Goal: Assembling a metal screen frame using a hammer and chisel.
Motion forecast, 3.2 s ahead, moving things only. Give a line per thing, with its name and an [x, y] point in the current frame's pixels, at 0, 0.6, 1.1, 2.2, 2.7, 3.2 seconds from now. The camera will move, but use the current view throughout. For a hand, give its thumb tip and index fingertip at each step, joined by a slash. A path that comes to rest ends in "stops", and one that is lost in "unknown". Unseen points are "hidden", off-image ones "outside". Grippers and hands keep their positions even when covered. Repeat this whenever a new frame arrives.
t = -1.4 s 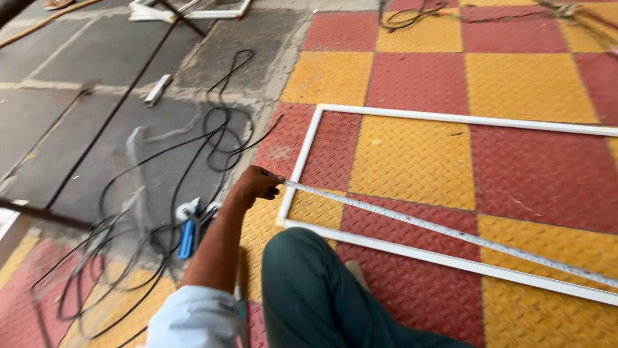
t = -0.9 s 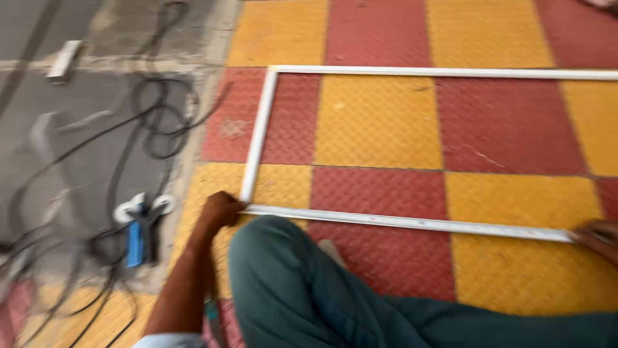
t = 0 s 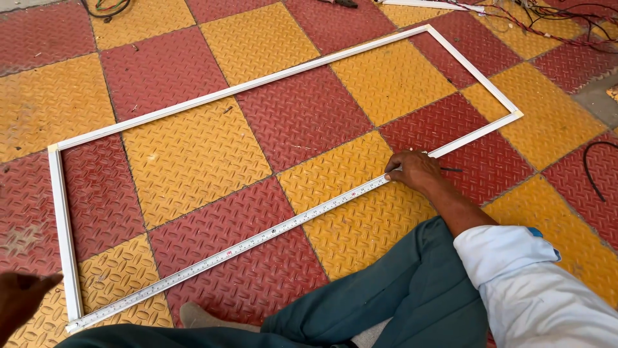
orange and white tape measure: [280, 229] [391, 171] [387, 171] [406, 168] hidden hidden
left hand: [61, 277]/[41, 294] [385, 190]/[387, 177] [376, 180]/[379, 171] unknown
right hand: [388, 179]/[390, 173] [390, 171]/[394, 169] [391, 169]/[393, 164] [403, 173]/[405, 167] [383, 166]/[392, 166] [372, 156]/[376, 154]

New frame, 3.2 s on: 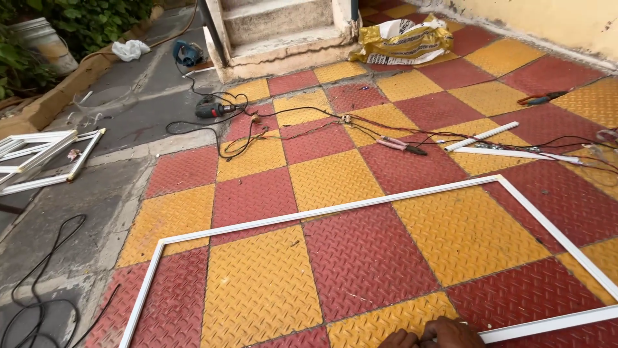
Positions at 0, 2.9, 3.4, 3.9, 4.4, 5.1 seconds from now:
orange and white tape measure: hidden [502, 325] [472, 333] outside outside [430, 345]
right hand: [425, 346]/[432, 344] outside [489, 316]/[489, 317] outside outside outside

